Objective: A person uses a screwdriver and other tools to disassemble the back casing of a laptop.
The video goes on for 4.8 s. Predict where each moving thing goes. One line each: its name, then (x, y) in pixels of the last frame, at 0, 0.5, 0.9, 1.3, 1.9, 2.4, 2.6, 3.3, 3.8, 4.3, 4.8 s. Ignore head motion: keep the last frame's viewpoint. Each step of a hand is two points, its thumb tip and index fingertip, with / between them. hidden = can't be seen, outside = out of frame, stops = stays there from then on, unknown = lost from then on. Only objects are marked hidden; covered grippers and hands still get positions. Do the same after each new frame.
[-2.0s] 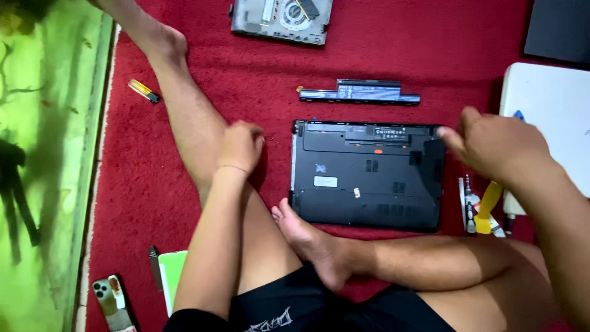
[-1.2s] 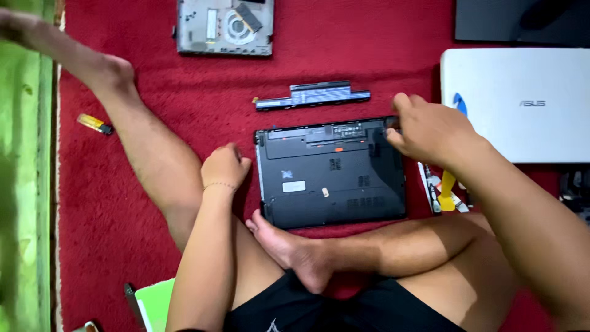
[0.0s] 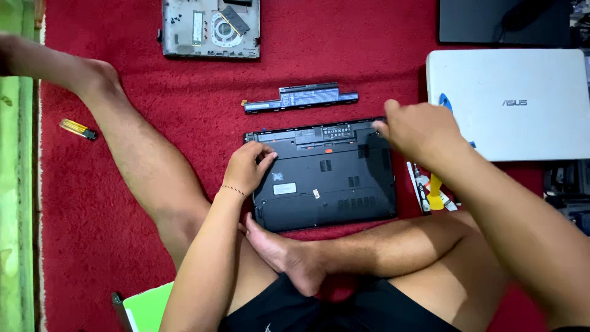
orange and black handled screwdriver: hidden (383, 127) hidden hidden hidden (384, 125) (384, 128) (406, 132) (392, 192) (387, 197) (424, 176)
left hand: (274, 156)/(272, 154) (276, 156)/(273, 154) (285, 153)/(284, 152) (290, 153)/(289, 152) (289, 151)/(287, 151) (288, 147)/(286, 146) (290, 147)/(286, 146) (299, 155)/(298, 152) (322, 181)/(314, 178) (325, 193)/(315, 189) (324, 178)/(319, 167)
right hand: (381, 124)/(400, 120) (382, 124)/(399, 117) (382, 116)/(404, 120) (383, 123)/(407, 127) (383, 121)/(408, 127) (385, 129)/(402, 122) (384, 134)/(398, 124) (399, 137)/(412, 129) (404, 192)/(418, 189) (398, 200)/(412, 194) (431, 179)/(451, 175)

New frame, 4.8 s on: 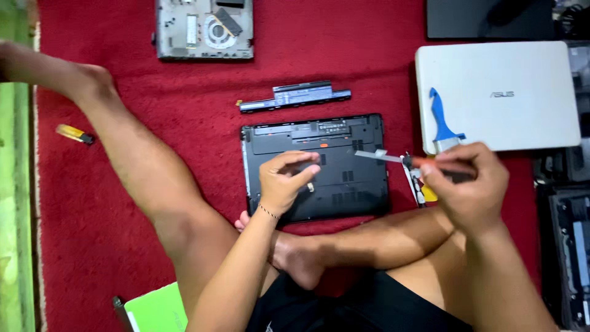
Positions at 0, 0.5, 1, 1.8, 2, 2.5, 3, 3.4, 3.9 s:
orange and black handled screwdriver: (414, 162) (421, 123) (413, 120) hidden hidden hidden hidden hidden hidden
left hand: (319, 169)/(313, 158) (313, 171)/(313, 149) (314, 171)/(313, 149) (388, 133)/(386, 83) (393, 117)/(405, 76) (409, 116)/(404, 61) (408, 118)/(403, 67) (400, 115)/(402, 71) (405, 122)/(407, 110)
right hand: (421, 165)/(439, 159) (422, 124)/(433, 117) (415, 119)/(423, 113) (396, 111)/(412, 105) (399, 106)/(415, 94) (412, 100)/(417, 102) (396, 95)/(427, 111) (397, 108)/(412, 89) (412, 105)/(415, 98)

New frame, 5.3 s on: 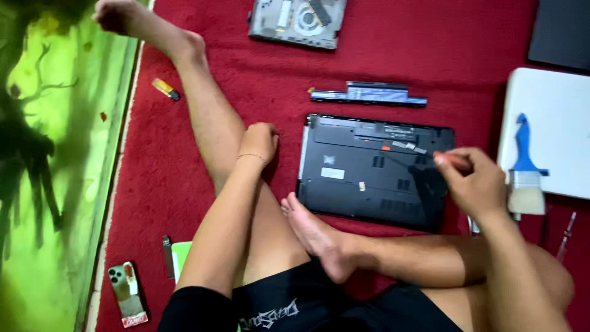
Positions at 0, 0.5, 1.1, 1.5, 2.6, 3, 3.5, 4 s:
orange and black handled screwdriver: (441, 158) (416, 167) (431, 168) (431, 173) (498, 160) (498, 128) (492, 125) hidden
left hand: (274, 136)/(278, 136) (282, 138)/(281, 136) (352, 147)/(354, 142) (384, 159)/(385, 151) (408, 153)/(416, 133) (438, 162)/(446, 126) (440, 162)/(446, 126) (473, 134)/(487, 87)
right hand: (439, 159)/(447, 157) (420, 172)/(426, 168) (437, 175)/(447, 166) (441, 178)/(448, 171) (507, 165)/(520, 165) (502, 130)/(510, 127) (494, 126)/(502, 123) (476, 115)/(500, 119)

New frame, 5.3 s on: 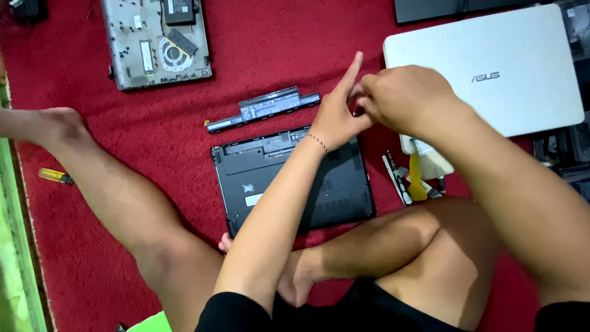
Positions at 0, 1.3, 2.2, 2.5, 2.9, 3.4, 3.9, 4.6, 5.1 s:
orange and black handled screwdriver: (359, 107) (357, 108) hidden hidden hidden (327, 151) (327, 163) stops
black laptop: (294, 177) (294, 177) (294, 177) (294, 177) (295, 183) (296, 197) stops
left hand: (378, 113)/(358, 52) (367, 113)/(343, 56) (368, 122)/(372, 114) (345, 145)/(328, 106) (311, 162)/(288, 133) (307, 176)/(284, 145) (309, 180)/(287, 147) (208, 180)/(208, 179) (231, 191)/(228, 189)
right hand: (364, 99)/(373, 97) (371, 103)/(375, 100) (370, 108)/(385, 104) (367, 117)/(368, 107) (369, 118)/(375, 109) (332, 154)/(337, 152) (327, 166)/(336, 165) (332, 163)/(339, 163) (331, 161)/(337, 157)

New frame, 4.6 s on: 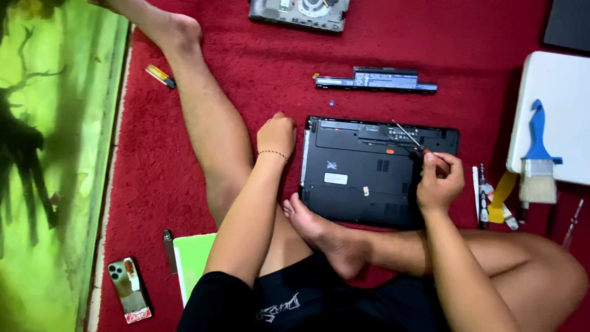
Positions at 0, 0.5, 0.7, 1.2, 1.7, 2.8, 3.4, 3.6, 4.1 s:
orange and black handled screwdriver: (424, 151) (428, 148) (414, 158) (406, 159) (407, 159) (386, 126) (343, 115) (342, 117) hidden
left hand: (292, 130)/(291, 129) (336, 142)/(336, 139) (348, 150)/(346, 146) (351, 149)/(350, 145) (352, 153)/(350, 148) (322, 129)/(320, 115) (318, 138)/(308, 115) (319, 138)/(307, 116) (338, 117)/(324, 77)
right hand: (428, 153)/(435, 155) (435, 149)/(442, 147) (417, 160)/(431, 153) (409, 160)/(421, 153) (408, 158)/(422, 152) (390, 127)/(400, 121) (347, 116)/(352, 114) (346, 118)/(351, 117) (324, 110)/(345, 108)

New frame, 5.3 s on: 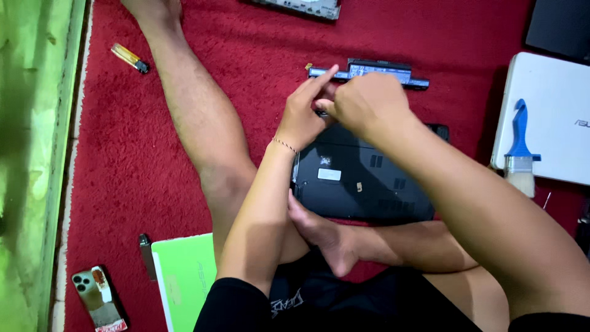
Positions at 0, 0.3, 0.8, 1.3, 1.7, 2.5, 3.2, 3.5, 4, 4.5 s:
orange and black handled screwdriver: hidden hidden hidden hidden (389, 149) (411, 147) (413, 150) (435, 139) (415, 120) (410, 117)
left hand: (341, 112)/(336, 67) (338, 116)/(328, 60) (336, 110)/(328, 72) (270, 114)/(266, 101) (276, 116)/(277, 116) (365, 135)/(361, 126) (370, 144)/(367, 133) (369, 139)/(370, 117) (355, 142)/(354, 115) (353, 142)/(353, 115)
right hand: (337, 98)/(352, 103) (331, 95)/(345, 94) (338, 88)/(338, 87) (333, 108)/(336, 99) (386, 156)/(397, 145) (418, 149)/(427, 143) (419, 155)/(430, 150) (439, 144)/(453, 137) (417, 123)/(423, 121) (415, 126)/(422, 119)

